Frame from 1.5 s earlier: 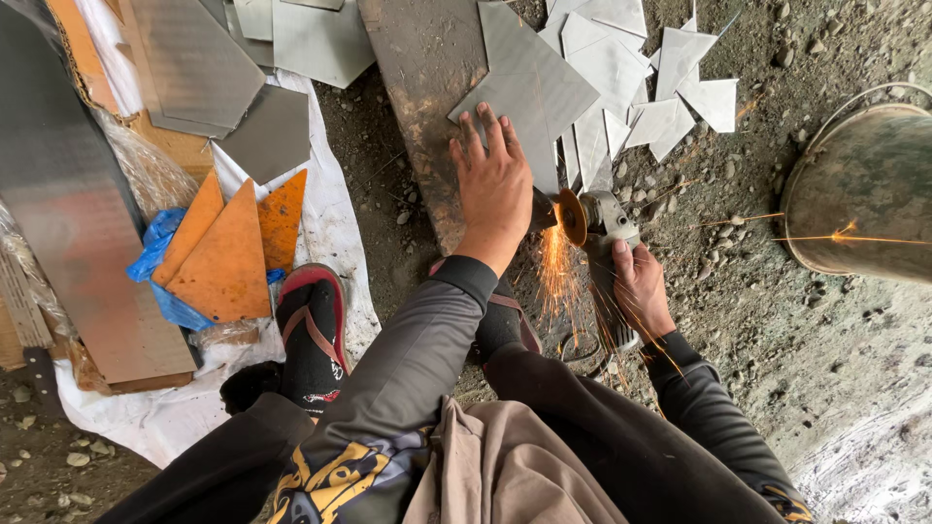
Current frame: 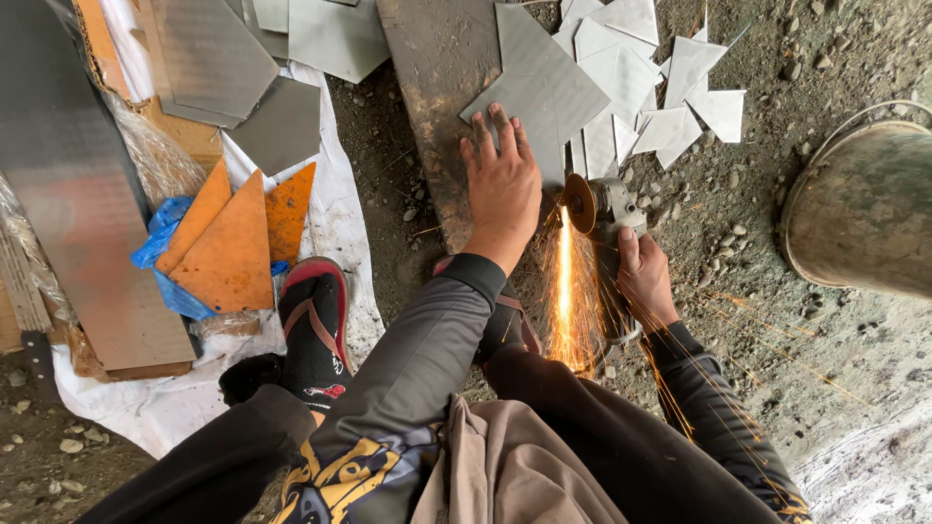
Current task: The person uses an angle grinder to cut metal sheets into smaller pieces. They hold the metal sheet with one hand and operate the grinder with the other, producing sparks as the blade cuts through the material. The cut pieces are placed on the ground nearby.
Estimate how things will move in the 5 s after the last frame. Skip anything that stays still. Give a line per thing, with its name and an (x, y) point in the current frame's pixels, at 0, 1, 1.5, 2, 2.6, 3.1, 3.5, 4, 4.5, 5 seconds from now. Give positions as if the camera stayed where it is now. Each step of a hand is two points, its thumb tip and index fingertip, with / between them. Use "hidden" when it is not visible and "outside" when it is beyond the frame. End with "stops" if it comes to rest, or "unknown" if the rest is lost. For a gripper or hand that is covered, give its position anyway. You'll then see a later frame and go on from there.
angle grinder: (613, 240) (615, 226) (616, 221) (617, 216) (616, 210) (615, 206) (615, 202) (616, 210) (615, 225) (614, 242)
right hand: (628, 230)/(622, 252) (625, 214)/(616, 230) (626, 205)/(621, 233) (623, 202)/(619, 217) (625, 192)/(622, 205) (626, 188)/(618, 197) (625, 184)/(620, 201) (629, 195)/(620, 207) (629, 212)/(619, 222) (621, 224)/(625, 246)

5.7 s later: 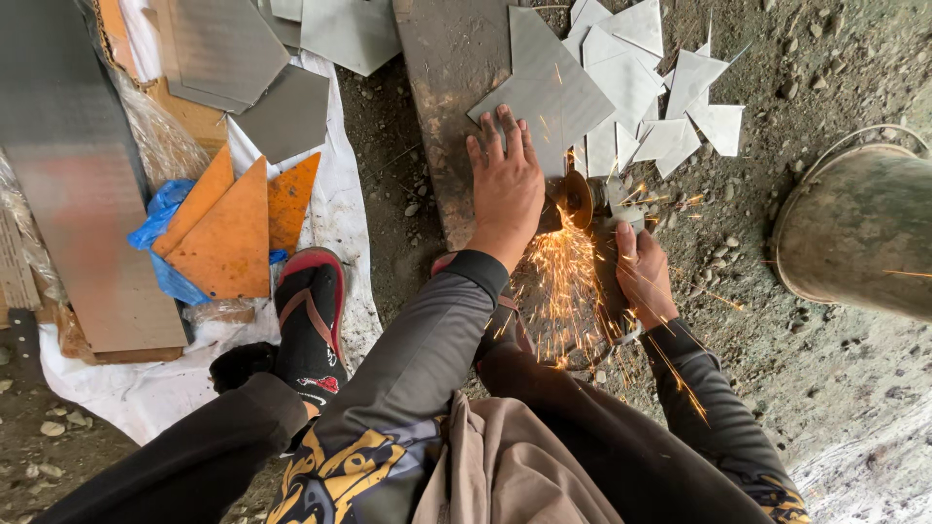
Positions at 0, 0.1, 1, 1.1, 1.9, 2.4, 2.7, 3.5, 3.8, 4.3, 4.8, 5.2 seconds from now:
angle grinder: (613, 240) (614, 240) (614, 230) (614, 227) (612, 215) (613, 210) (613, 207) (613, 199) (614, 197) (613, 195) (612, 190) (612, 182)
right hand: (622, 223)/(625, 248) (622, 226)/(615, 235) (624, 211)/(617, 236) (626, 210)/(618, 229) (622, 196)/(615, 208) (623, 194)/(618, 209) (622, 189)/(620, 207) (622, 181)/(621, 206) (622, 181)/(618, 198) (623, 176)/(620, 186) (622, 172)/(609, 181) (624, 165)/(618, 182)

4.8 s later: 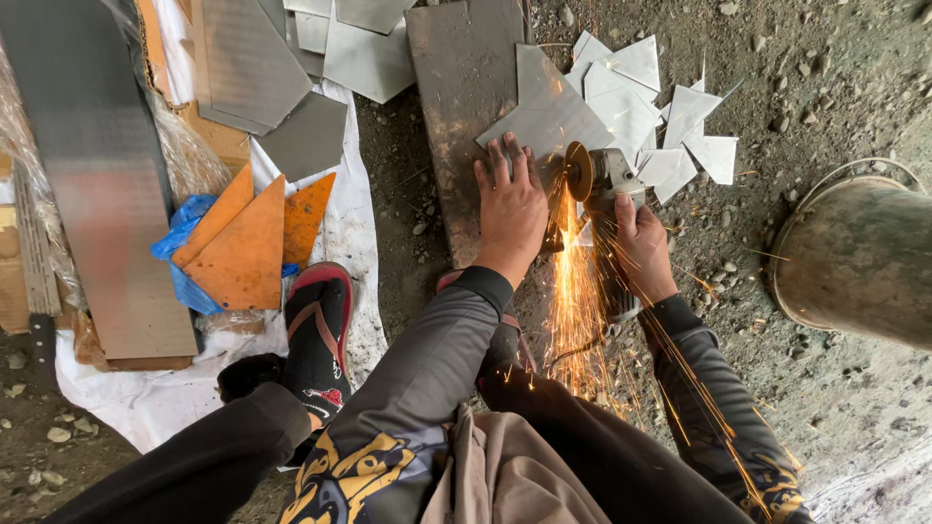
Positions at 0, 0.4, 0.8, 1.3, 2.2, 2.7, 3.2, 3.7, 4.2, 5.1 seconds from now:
angle grinder: (613, 215) (613, 208) (613, 208) (613, 204) (615, 195) (615, 190) (613, 190) (613, 191) (613, 186) (611, 178)
right hand: (622, 198)/(610, 207) (624, 192)/(619, 208) (623, 190)/(620, 210) (624, 186)/(613, 193) (626, 176)/(617, 186) (626, 172)/(623, 198) (628, 172)/(624, 190) (625, 173)/(620, 183) (624, 169)/(624, 195) (623, 153)/(632, 169)

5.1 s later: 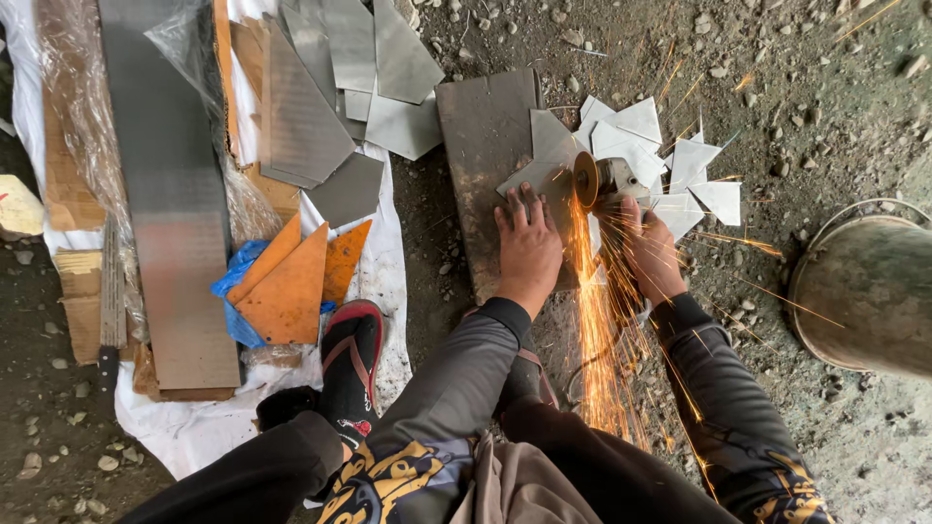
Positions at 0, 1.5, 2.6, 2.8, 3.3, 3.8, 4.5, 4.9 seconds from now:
angle grinder: (619, 220) (618, 223) (621, 291) (621, 268) (615, 235) (617, 226) stops
right hand: (626, 196)/(638, 211) (625, 203)/(630, 227) (628, 274)/(636, 305) (631, 249)/(636, 280) (622, 215)/(629, 248) (622, 205)/(630, 234) stops

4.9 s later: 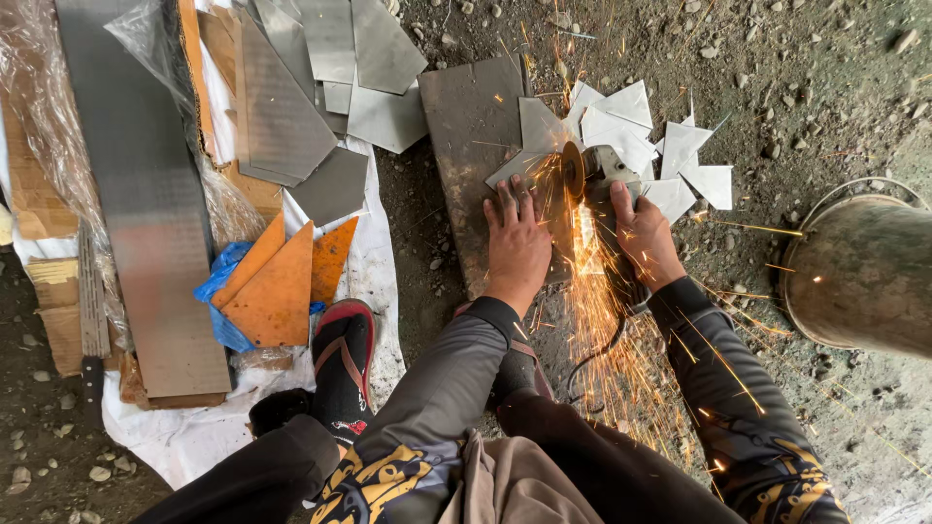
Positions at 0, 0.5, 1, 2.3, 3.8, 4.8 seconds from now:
angle grinder: (610, 208) (612, 205) (631, 224) (643, 313) (657, 339) (622, 326)
notched angular metal sheet: (546, 164) (547, 163) (554, 169) (583, 183) (636, 189) (591, 208)
left hand: (543, 228)/(532, 186) (549, 234)/(529, 188) (557, 227)/(536, 185) (537, 188)/(528, 186) (611, 199)/(605, 215) (545, 220)/(532, 219)
right hand: (617, 188)/(626, 223) (616, 185)/(625, 214) (656, 204)/(628, 223) (664, 297)/(644, 320) (686, 325)/(653, 340) (640, 311)/(626, 316)

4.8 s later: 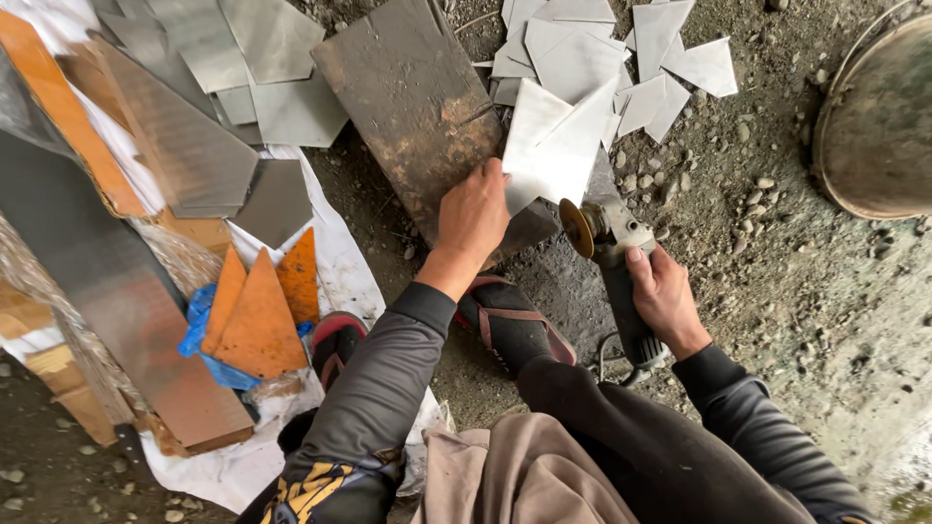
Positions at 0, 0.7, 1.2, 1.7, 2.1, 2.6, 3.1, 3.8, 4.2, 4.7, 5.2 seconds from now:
angle grinder: (620, 268) (611, 256) (619, 251) (616, 246) (615, 235) (616, 233) (615, 230) (624, 226) (621, 220) (621, 231) (623, 228)
notched angular metal sheet: (553, 147) (540, 141) (534, 140) (547, 148) (544, 145) (547, 144) stops
left hand: (506, 176)/(493, 178) (505, 193)/(489, 165) (522, 214)/(489, 173) (514, 210)/(496, 171) (497, 212)/(496, 173) (495, 214)/(496, 176) (498, 215)/(497, 177) stops
right hand: (634, 249)/(626, 252) (621, 242)/(621, 247) (629, 241)/(627, 248) (621, 231)/(624, 238) (620, 224)/(626, 220) (620, 219)/(629, 223) (614, 216)/(625, 217) (626, 210)/(643, 228) stops

